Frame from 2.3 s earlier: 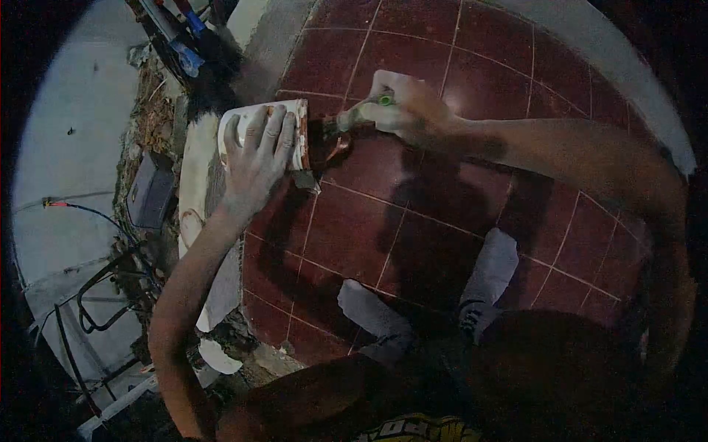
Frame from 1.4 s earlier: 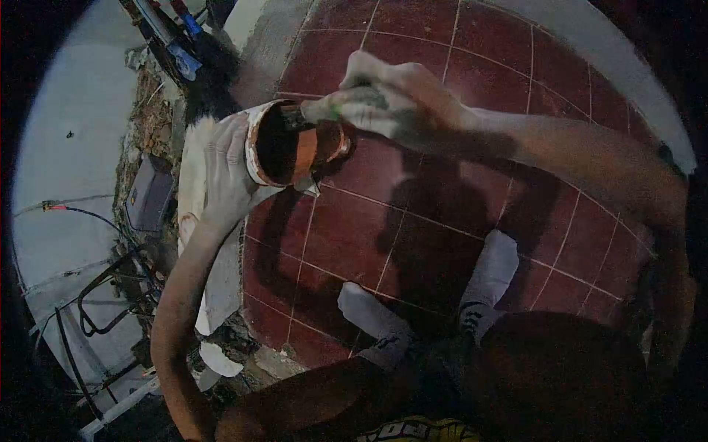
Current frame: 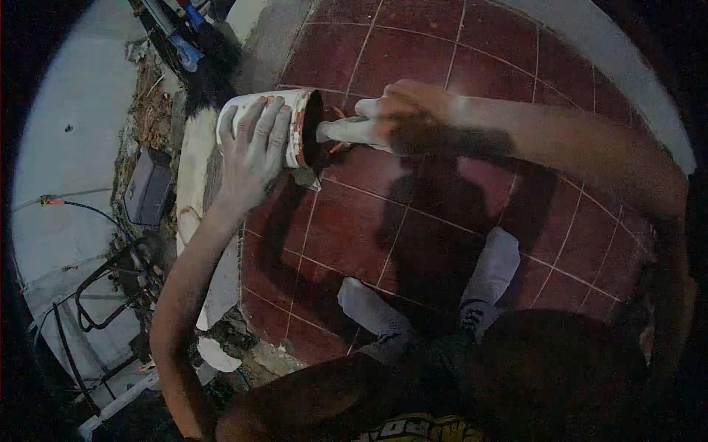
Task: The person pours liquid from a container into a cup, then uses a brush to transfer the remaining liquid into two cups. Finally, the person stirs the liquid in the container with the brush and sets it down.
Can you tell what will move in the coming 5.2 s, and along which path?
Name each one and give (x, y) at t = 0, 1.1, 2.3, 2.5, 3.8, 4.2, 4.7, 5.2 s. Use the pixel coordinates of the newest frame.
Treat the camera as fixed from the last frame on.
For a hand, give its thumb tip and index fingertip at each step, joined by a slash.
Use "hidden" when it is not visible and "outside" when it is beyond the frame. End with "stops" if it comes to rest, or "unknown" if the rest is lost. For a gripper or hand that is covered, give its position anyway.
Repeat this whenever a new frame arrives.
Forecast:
green-handled paintbrush: (335, 131) (352, 117) (371, 124) (374, 117) (351, 130) (356, 124) (359, 125) (356, 134)
right hand: (372, 133)/(333, 132) (393, 120)/(366, 106) (417, 134)/(378, 132) (422, 125)/(382, 128) (393, 145)/(359, 135) (396, 138)/(361, 137) (401, 138)/(367, 139) (402, 152)/(362, 145)

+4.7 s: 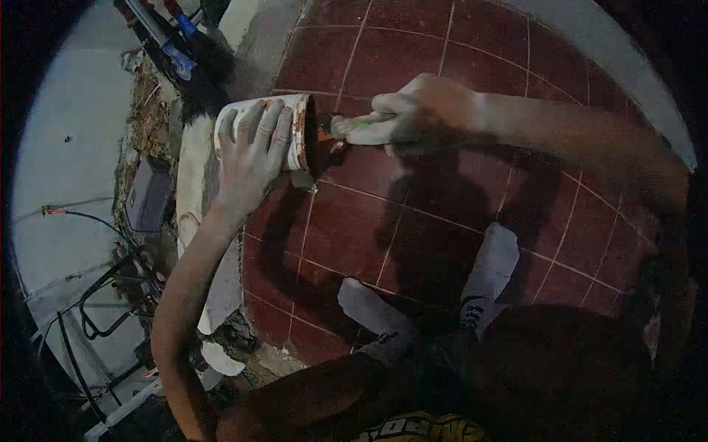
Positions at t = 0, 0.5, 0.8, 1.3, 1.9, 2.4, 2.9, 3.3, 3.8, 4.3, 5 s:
green-handled paintbrush: (348, 127) (347, 136) (358, 123) (358, 138) (352, 132) (358, 129) (357, 131) (335, 135) (324, 132) (327, 130) (348, 129)
right hand: (391, 138)/(356, 141) (394, 152)/(352, 147) (399, 141)/(359, 139) (395, 145)/(363, 143) (381, 150)/(348, 145) (394, 148)/(363, 143) (396, 153)/(367, 139) (372, 152)/(330, 146) (352, 153)/(305, 138) (363, 149)/(319, 136) (379, 151)/(337, 137)

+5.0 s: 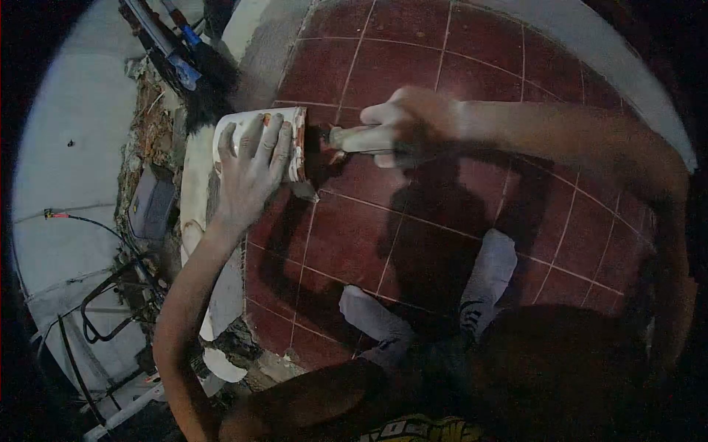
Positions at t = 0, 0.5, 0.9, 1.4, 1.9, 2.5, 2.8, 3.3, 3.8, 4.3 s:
white paint can: (263, 145) (251, 146) (246, 152) (245, 172) (246, 176) (249, 213) (270, 217) stops
green-handled paintbrush: (344, 138) (341, 139) (346, 129) (351, 140) (352, 130) (343, 106) (336, 115) (335, 128) (336, 128) (349, 111)
clear plastic cup: (330, 150) (330, 150) (330, 150) (330, 150) (330, 150) (330, 150) (330, 150) (330, 150) (281, 156) (272, 161)
left hand: (276, 160)/(286, 124) (259, 158)/(262, 124) (264, 184)/(214, 140) (275, 200)/(213, 156) (284, 205)/(208, 167) (286, 213)/(227, 217) (306, 219)/(251, 228) (322, 183)/(252, 147) (338, 158)/(288, 117) (332, 172)/(282, 122)
right hand: (375, 158)/(334, 146) (376, 163)/(338, 150) (387, 148)/(345, 128) (413, 159)/(370, 139) (411, 151)/(367, 125) (374, 85)/(369, 88) (370, 78)/(373, 97) (366, 90)/(368, 109) (366, 91)/(371, 110) (382, 58)/(390, 78)

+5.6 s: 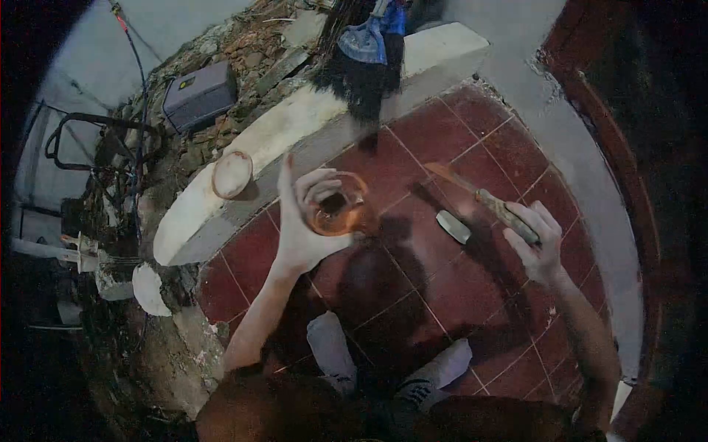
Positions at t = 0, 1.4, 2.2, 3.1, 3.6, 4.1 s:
green-handled paintbrush: (487, 199) (307, 219) (301, 218) (301, 218) hidden hidden
clear plastic cup: (336, 206) (241, 302) (334, 236) (346, 226) (292, 216) (312, 214)
left hand: (364, 237)/(292, 154) (265, 320)/(201, 280) (273, 256)/(263, 215) (208, 253)/(205, 237) (212, 239)/(185, 226) (225, 240)/(193, 227)
right hand: (506, 232)/(509, 204) (300, 219)/(296, 192) (328, 268)/(323, 213) (338, 263)/(334, 202) (294, 252)/(280, 194) (310, 247)/(298, 190)

